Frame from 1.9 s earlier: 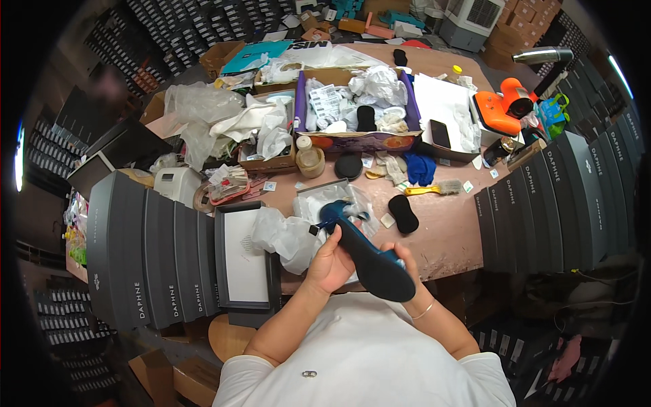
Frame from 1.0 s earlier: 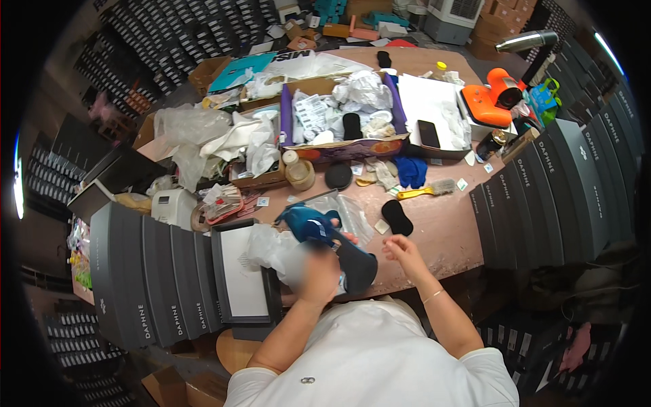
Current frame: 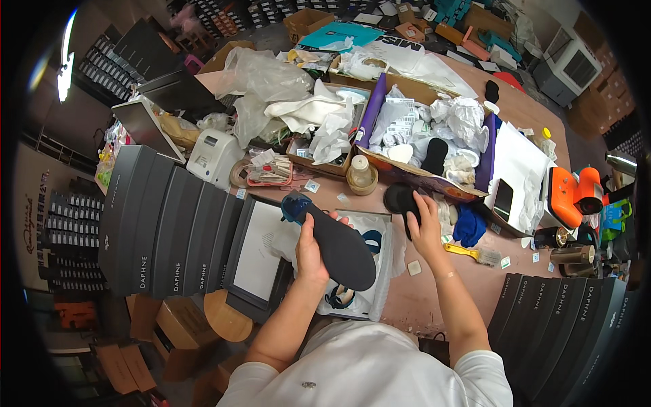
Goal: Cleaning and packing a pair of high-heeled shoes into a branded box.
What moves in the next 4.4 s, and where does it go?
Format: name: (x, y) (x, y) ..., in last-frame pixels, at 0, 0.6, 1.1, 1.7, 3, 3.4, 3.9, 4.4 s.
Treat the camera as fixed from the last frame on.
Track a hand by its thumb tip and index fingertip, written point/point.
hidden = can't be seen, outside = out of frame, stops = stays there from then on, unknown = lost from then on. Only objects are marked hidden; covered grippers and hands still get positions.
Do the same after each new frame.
teal high-heeled sandal: (331, 239) (349, 266) (368, 284) (368, 294) (343, 263) (359, 261) (343, 266) (422, 297)
black oval sponge: (411, 212) (375, 289) (386, 279) (397, 294) (430, 257) stops
left hand: (307, 213)/(328, 211) (325, 235)/(357, 240) (352, 274)/(386, 263) (357, 295)/(381, 302) (337, 282)/(348, 268) (330, 280)/(330, 258) (341, 272)/(352, 264) (302, 229)/(287, 202)
right hand: (410, 221)/(415, 199) (369, 303)/(370, 296) (379, 303)/(382, 295) (414, 317)/(412, 310) (408, 271)/(394, 255) (361, 315)/(375, 295) (368, 351)/(404, 294) (402, 347)/(416, 300)

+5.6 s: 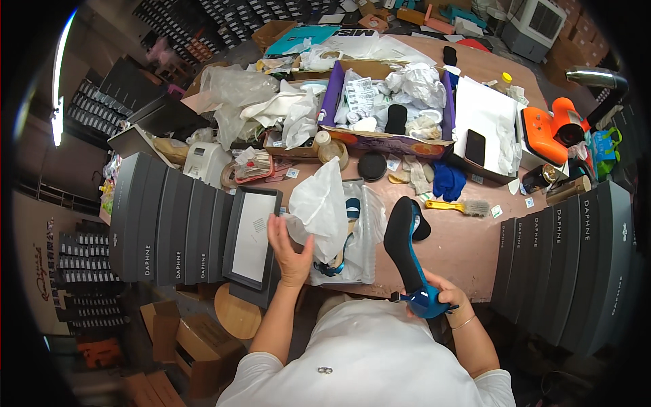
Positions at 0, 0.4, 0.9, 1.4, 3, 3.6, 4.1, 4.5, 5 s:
teal high-heeled sandal: (407, 259) (375, 275) (347, 290) (367, 285) (451, 265) hidden hidden hidden hidden
teal high-heeled sandal: (345, 239) (345, 239) (345, 239) (345, 239) (345, 239) (313, 260) (392, 270) (397, 275) (399, 281)
white translucent shoe bag: (318, 211) (319, 187) (306, 205) (340, 200) (463, 255) (462, 267) stops
white translucent shoe bag: (330, 225) (330, 225) (330, 225) (330, 225) (330, 225) (330, 225) (330, 225) (340, 234) (341, 234)
left hand: (310, 240)/(287, 218) (323, 203)/(324, 195) (309, 257)/(322, 252) (314, 221)/(316, 215) (397, 312)/(405, 306) (323, 262)/(338, 259) (377, 262)/(377, 241) (351, 192)/(347, 182) (347, 195)/(346, 190)
right hand: (443, 300)/(404, 273) (423, 323)/(375, 295) (368, 311)/(342, 280) (403, 313)/(364, 300) (439, 269)/(453, 251) (335, 309)/(337, 281) (379, 305)/(404, 270) (385, 316)/(402, 277) (387, 320)/(402, 282)

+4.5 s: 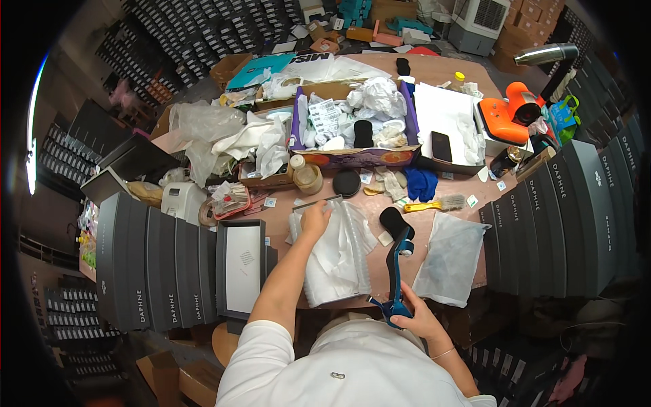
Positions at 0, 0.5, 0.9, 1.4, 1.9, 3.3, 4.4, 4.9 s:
teal high-heeled sandal: (395, 277) (397, 280) (422, 280) (342, 294) (378, 272) hidden hidden hidden
white translucent shoe bag: (328, 252) (328, 253) (332, 216) (298, 248) (340, 239) (378, 270) (350, 296) (356, 249)
left hand: (330, 211)/(325, 203) (326, 215)/(324, 210) (352, 231)/(343, 234) (270, 244)/(279, 226) (288, 232)/(294, 220) (387, 322)/(400, 314) (337, 276)/(359, 280) (361, 300)/(344, 269)
right hand: (391, 320)/(397, 281) (394, 323)/(399, 285) (460, 344)/(421, 293) (370, 324)/(341, 294) (409, 290)/(374, 273) (371, 281)/(375, 254) (352, 334)/(346, 326) (363, 255)/(360, 245)

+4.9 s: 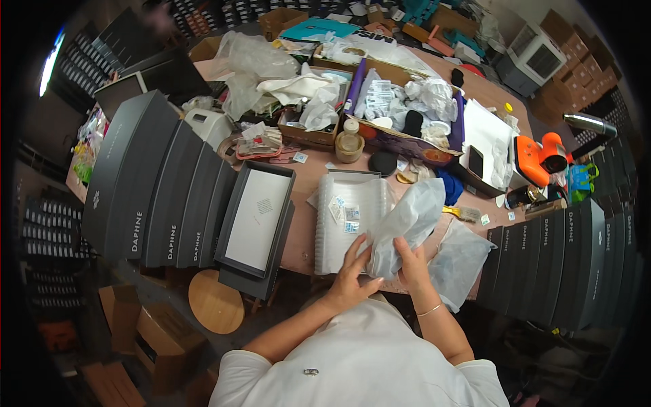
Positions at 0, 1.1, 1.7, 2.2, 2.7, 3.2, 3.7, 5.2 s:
white translucent shoe bag: (460, 263) (460, 263) (460, 263) (460, 263) (460, 263) (470, 261) (370, 252) hidden
white translucent shoe bag: (405, 226) (356, 236) (352, 236) (341, 229) hidden hidden hidden hidden
white foam wrapping sheet: (351, 226) (351, 226) (355, 242) (333, 241) (347, 226) (346, 216) (346, 216) (339, 231)
left hand: (380, 278)/(372, 244) (342, 214)/(352, 203) (326, 274)/(330, 280) (343, 286)/(345, 279) (362, 256)/(353, 234) (418, 240)/(414, 242) (363, 267)/(371, 237) (314, 261)/(308, 242)
right hand: (399, 235)/(393, 225) (352, 255)/(357, 248) (348, 261)/(359, 251) (342, 265)/(344, 246) (437, 316)/(455, 307) (493, 264)/(494, 257) (406, 308)/(397, 289) (352, 226)/(359, 206)

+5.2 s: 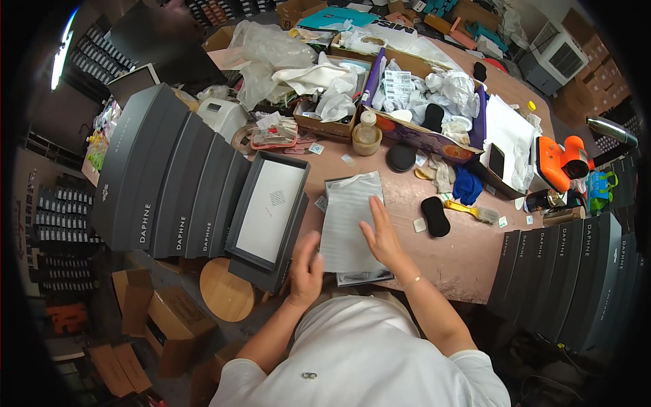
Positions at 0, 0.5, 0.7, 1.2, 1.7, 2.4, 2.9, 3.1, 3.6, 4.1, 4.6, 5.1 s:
gray shoebox base: (357, 229) (357, 229) (357, 229) (357, 229) (358, 229) (467, 228) (613, 304) (613, 304) hidden hidden hidden hidden
gray DAPHNE shoebox lid: (270, 209) (270, 209) (270, 209) (267, 207) (364, 229) (490, 237) (623, 277) stops
gray DAPHNE shoebox lid: (264, 273) (264, 273) (264, 273) (264, 273) (264, 273) (264, 273) (264, 273) (264, 273) (264, 235) (370, 249) (370, 223) (290, 196)
gray shoebox base: hidden hidden hidden hidden hidden hidden hidden hidden (269, 237) (365, 247) (376, 235) (376, 235)
left hand: (324, 256)/(319, 237) (369, 291)/(363, 271) (378, 284)/(367, 264) (289, 235)/(278, 227) (335, 242)/(330, 232) (416, 237)/(433, 229) (500, 325)/(527, 297) (359, 243)/(359, 219) (249, 254)/(237, 238) (338, 236)/(341, 238) (302, 212)/(303, 198) (315, 258)/(319, 251)
right hand: (365, 222)/(373, 202) (331, 213)/(332, 197) (331, 213)/(336, 208) (341, 249)/(336, 221) (382, 225)/(392, 219) (443, 329)/(497, 284) unknown

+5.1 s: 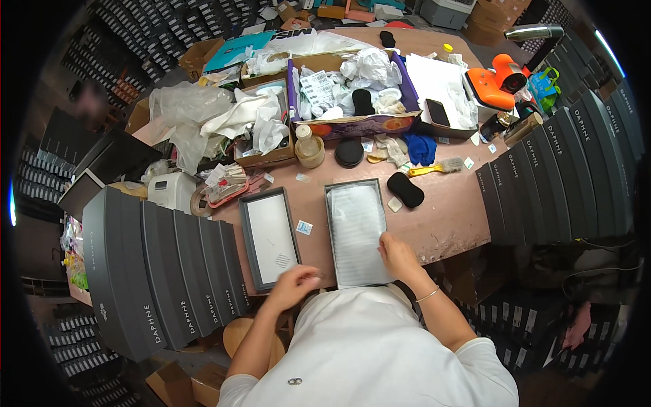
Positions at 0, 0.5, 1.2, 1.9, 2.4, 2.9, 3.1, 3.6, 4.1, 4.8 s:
white foam wrapping sheet: (358, 234) (318, 235) (317, 266) stops
white translucent shoe bag: hidden (348, 225) (326, 227) (300, 250) (324, 232) (295, 218) (259, 211) (260, 227) stops
teal high-heeled sandal: hidden hidden hidden (351, 220) (390, 220) (387, 218) (378, 220) (339, 240) (326, 223) (322, 237)
white paper stuffing wad: hidden hidden hidden hidden hidden hidden (349, 220) (325, 270) (331, 234) hidden
left hand: (314, 282)/(314, 273) (337, 265)/(325, 245) (298, 218)/(305, 212) (255, 226)/(269, 214) (282, 233)/(291, 236) (240, 220)/(246, 211) (229, 231)/(225, 221) (316, 232)/(350, 238) (306, 223)/(321, 209) (294, 227)/(307, 216)
right hand: (376, 250)/(379, 243) (352, 257)/(356, 245) (363, 253)/(354, 236) (346, 234)/(349, 208) (393, 221)/(393, 207) (415, 220)/(409, 199) (415, 226)/(411, 208) (364, 214)/(361, 180) (340, 253)/(333, 229) (355, 236)/(353, 233)

